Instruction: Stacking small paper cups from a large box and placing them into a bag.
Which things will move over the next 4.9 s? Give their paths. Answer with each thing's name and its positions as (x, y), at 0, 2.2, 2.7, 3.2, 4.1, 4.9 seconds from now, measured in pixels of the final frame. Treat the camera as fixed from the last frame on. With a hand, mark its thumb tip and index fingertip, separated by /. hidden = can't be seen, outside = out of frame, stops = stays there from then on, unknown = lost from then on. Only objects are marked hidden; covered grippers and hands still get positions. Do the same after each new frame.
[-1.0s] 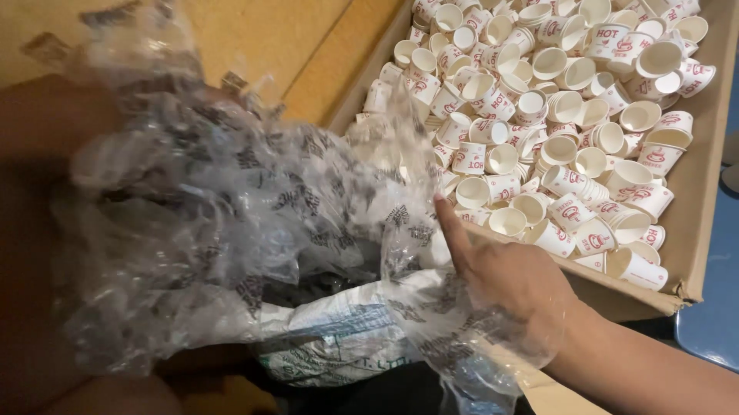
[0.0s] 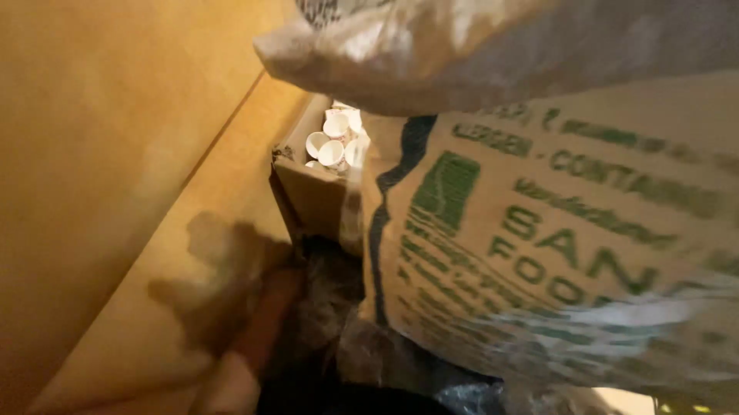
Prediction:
bundle of clear printed plastic bags: (329, 317) (282, 339) (290, 343) (282, 350) (280, 385) (310, 322)
left hand: (299, 300)/(290, 284) (324, 339)/(326, 327) (315, 349)/(314, 322) (309, 367)/(313, 333) (323, 358)/(330, 342) (467, 166)/(465, 113)

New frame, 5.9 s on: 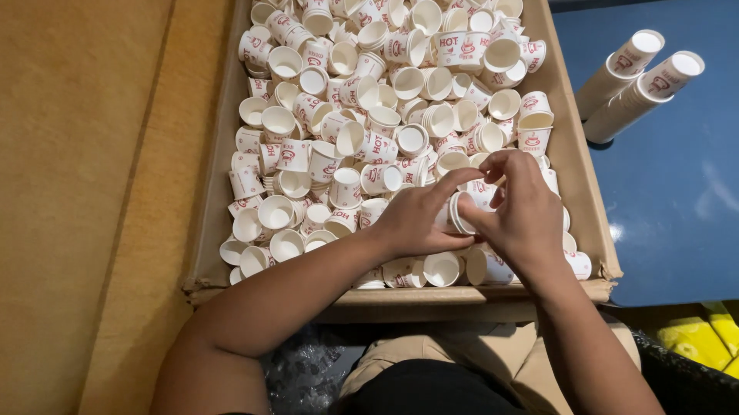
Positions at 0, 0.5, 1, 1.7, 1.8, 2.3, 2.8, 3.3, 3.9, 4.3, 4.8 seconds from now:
stack of nested paper cups: (455, 213) (438, 186) (454, 210) (425, 166) (432, 172) (426, 163) (445, 182) (421, 147) (440, 165) (439, 175) (446, 175)
small white paper cup with red print: hidden (467, 236) (495, 203) hidden hidden hidden hidden hidden hidden hidden hidden
small white paper cup with red print: hidden hidden hidden (482, 179) (491, 160) hidden hidden hidden hidden hidden hidden
small white paper cup with red print: hidden hidden hidden (426, 265) (426, 265) (446, 264) hidden hidden hidden hidden hidden
small white paper cup with red print: hidden hidden hidden hidden hidden hidden hidden (469, 153) (484, 150) (473, 165) hidden
left hand: (475, 242)/(476, 176) (466, 206)/(446, 167) (465, 234)/(480, 163) (453, 190)/(449, 137) (458, 200)/(458, 130) (454, 190)/(441, 150) (471, 209)/(482, 135) (452, 170)/(434, 113) (462, 195)/(458, 133) (458, 207)/(467, 137) (460, 207)/(468, 150)
right hand: (462, 197)/(487, 170) (473, 226)/(475, 215) (511, 191)/(501, 174) (493, 181)/(484, 167) (494, 159)/(497, 137) (466, 259)/(462, 219) (453, 198)/(460, 194) (459, 181)/(467, 140) (483, 175)/(488, 131) (488, 179)/(523, 126) (489, 186)/(517, 143)

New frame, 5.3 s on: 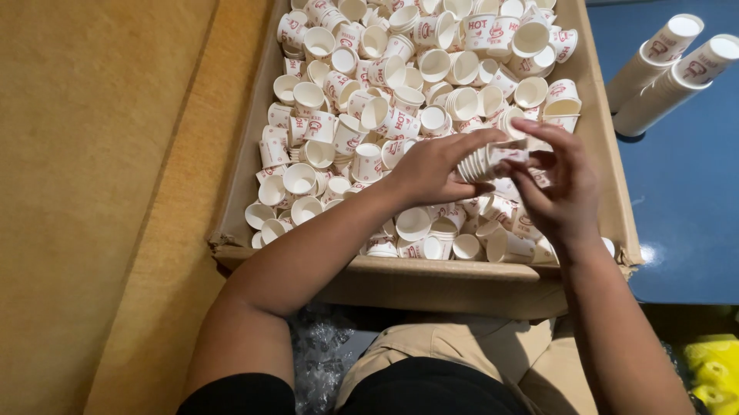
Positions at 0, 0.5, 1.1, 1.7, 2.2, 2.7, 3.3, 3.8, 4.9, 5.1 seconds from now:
stack of nested paper cups: (475, 165) (461, 138) (465, 150) (466, 154) (478, 155) (471, 143) (472, 143) (473, 156) (479, 161) (477, 148)
left hand: (492, 197)/(506, 138) (486, 164)/(479, 116) (484, 173)/(491, 118) (484, 179)/(494, 125) (497, 190)/(507, 118) (493, 168)/(493, 110) (495, 167)/(496, 113) (497, 179)/(508, 116) (493, 185)/(504, 122) (495, 182)/(500, 124)
right hand: (504, 167)/(531, 127) (502, 165)/(521, 124) (493, 187)/(505, 144) (508, 175)/(530, 136) (521, 150)/(556, 117) (515, 148)/(538, 112) (522, 149)/(542, 105) (515, 156)/(558, 115) (512, 147)/(521, 114) (515, 147)/(521, 117)

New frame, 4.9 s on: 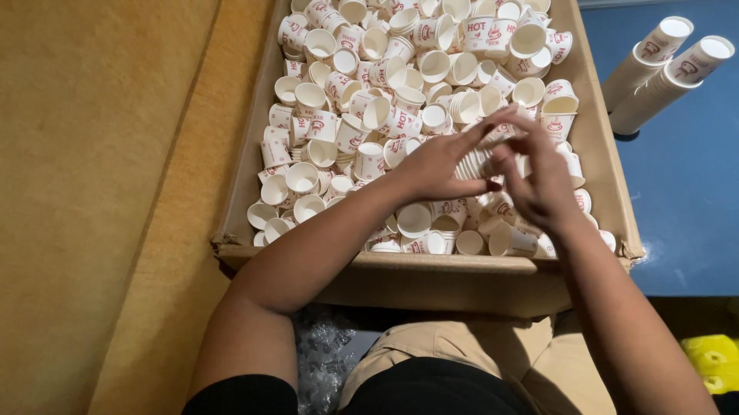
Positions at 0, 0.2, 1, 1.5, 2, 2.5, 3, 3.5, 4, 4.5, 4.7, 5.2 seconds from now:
stack of nested paper cups: (473, 161) (471, 148) (450, 128) (453, 129) (468, 158) (459, 142) (462, 143) (461, 150) (467, 139) (462, 156) (466, 165) (466, 139)
small white paper cup with red print: hidden hidden (456, 187) (486, 153) hidden hidden hidden hidden hidden hidden hidden hidden
left hand: (487, 185)/(496, 123) (489, 182)/(493, 125) (474, 138)/(467, 86) (476, 144)/(472, 92) (487, 191)/(504, 126) (482, 159)/(482, 95) (481, 180)/(490, 122) (481, 175)/(489, 113) (484, 172)/(491, 113) (481, 181)/(490, 119) (482, 190)/(496, 129) (482, 164)/(485, 100)
right hand: (505, 147)/(513, 115) (508, 147)/(514, 118) (472, 209)/(478, 172) (484, 171)/(498, 162) (492, 154)/(493, 161) (483, 170)/(512, 121) (507, 142)/(530, 107) (494, 165)/(537, 125) (509, 148)/(536, 120) (503, 166)/(539, 125) (519, 138)/(542, 117) (493, 179)/(512, 141)

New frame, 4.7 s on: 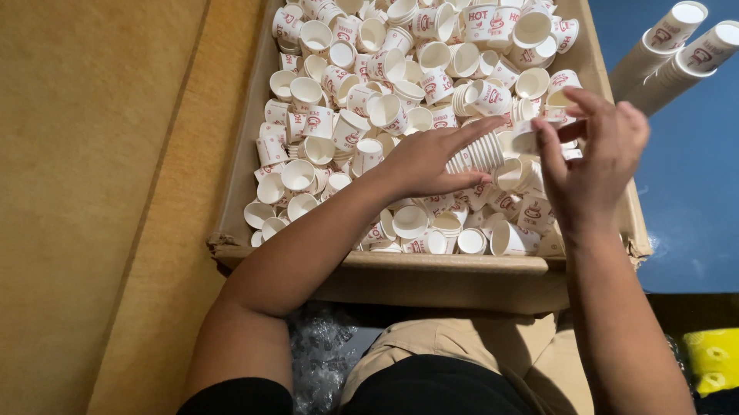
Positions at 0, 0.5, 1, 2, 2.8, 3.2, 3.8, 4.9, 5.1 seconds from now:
stack of nested paper cups: (473, 156) (472, 129) (476, 158) (466, 118) (412, 115) (433, 126) (451, 137) (431, 109) (431, 113)
left hand: (490, 182)/(505, 117) (489, 154)/(493, 87) (488, 187)/(508, 120) (480, 159)/(485, 89) (428, 128)/(419, 66) (450, 143)/(448, 75) (465, 159)/(475, 95) (436, 113)/(427, 53) (441, 118)/(433, 54)
right hand: (529, 127)/(554, 104) (501, 170)/(522, 130) (520, 131)/(547, 99) (524, 130)/(531, 102) (449, 188)/(449, 171) (466, 178)/(480, 154) (502, 124)/(480, 123) (424, 223)/(416, 196) (464, 179)/(452, 166)

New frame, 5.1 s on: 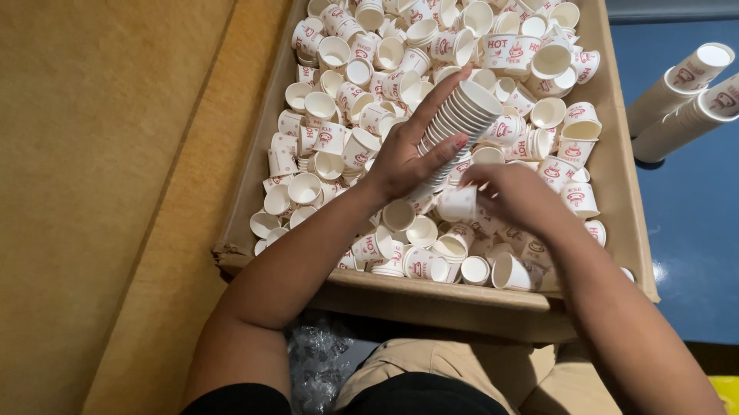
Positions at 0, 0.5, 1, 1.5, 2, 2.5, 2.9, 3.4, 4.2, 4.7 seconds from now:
stack of nested paper cups: (450, 135) (477, 186) (451, 147) (458, 163) (464, 174) (451, 172) (461, 177) (460, 203) (710, 164) (708, 155)
small white paper cup with red print: (457, 204) (521, 177) hidden hidden hidden hidden hidden hidden hidden hidden
left hand: (460, 141)/(455, 78) (490, 212)/(515, 154) (461, 142)/(463, 81) (471, 156)/(486, 104) (483, 181)/(497, 122) (470, 155)/(480, 108) (479, 161)/(483, 110) (467, 180)/(485, 168) (474, 182)/(482, 177) (424, 139)/(425, 147)
right hand: (479, 198)/(467, 184) (510, 177)/(511, 164) (462, 193)/(469, 172) (541, 142)/(529, 132) (539, 136)/(533, 109) (519, 139)/(525, 145) (485, 161)/(495, 117) (465, 214)/(455, 182) (651, 180)/(704, 168) (649, 195)/(702, 172)

